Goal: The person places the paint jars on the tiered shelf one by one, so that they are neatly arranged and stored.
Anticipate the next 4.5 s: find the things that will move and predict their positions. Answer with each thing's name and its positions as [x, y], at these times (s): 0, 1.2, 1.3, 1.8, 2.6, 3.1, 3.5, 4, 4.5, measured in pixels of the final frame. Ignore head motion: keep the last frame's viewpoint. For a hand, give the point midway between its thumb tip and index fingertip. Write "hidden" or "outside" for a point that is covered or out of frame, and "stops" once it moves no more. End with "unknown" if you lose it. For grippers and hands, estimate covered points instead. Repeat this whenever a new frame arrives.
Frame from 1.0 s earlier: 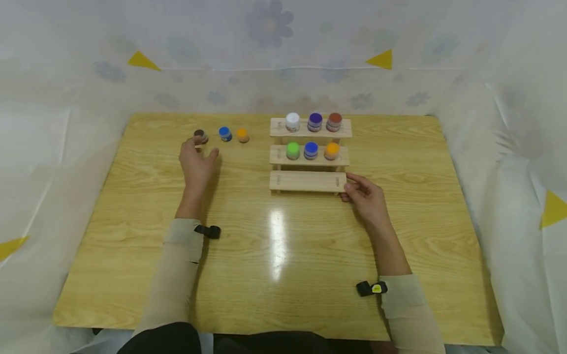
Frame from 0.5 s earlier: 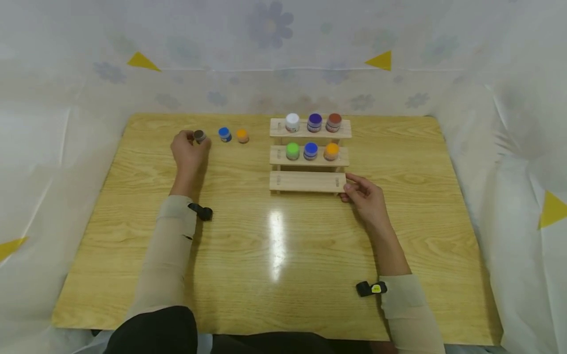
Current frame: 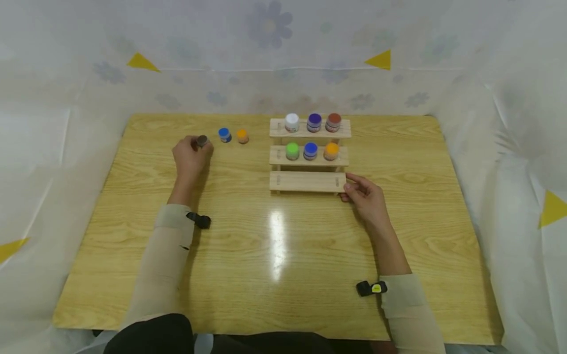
dark brown-lidded paint jar: [201, 143] [274, 170] [278, 172] [315, 177] [328, 179] stops
left hand: [207, 141] [280, 171] [285, 172] [321, 177] [332, 179] [292, 177] [243, 160] [220, 136] [226, 138]

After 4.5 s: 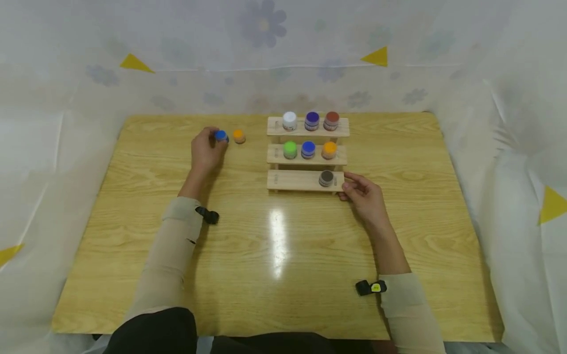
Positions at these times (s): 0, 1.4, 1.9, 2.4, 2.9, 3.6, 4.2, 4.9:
light blue-lidded paint jar: [221, 137] [283, 174] [304, 177] stops
orange-lidded paint jar: [238, 136] [238, 136] [238, 136] [238, 136] [238, 136] [238, 136] [239, 137] [251, 160]
left hand: [224, 136] [287, 176] [308, 178] [312, 180] [283, 177] [236, 143] [243, 137] [254, 159]

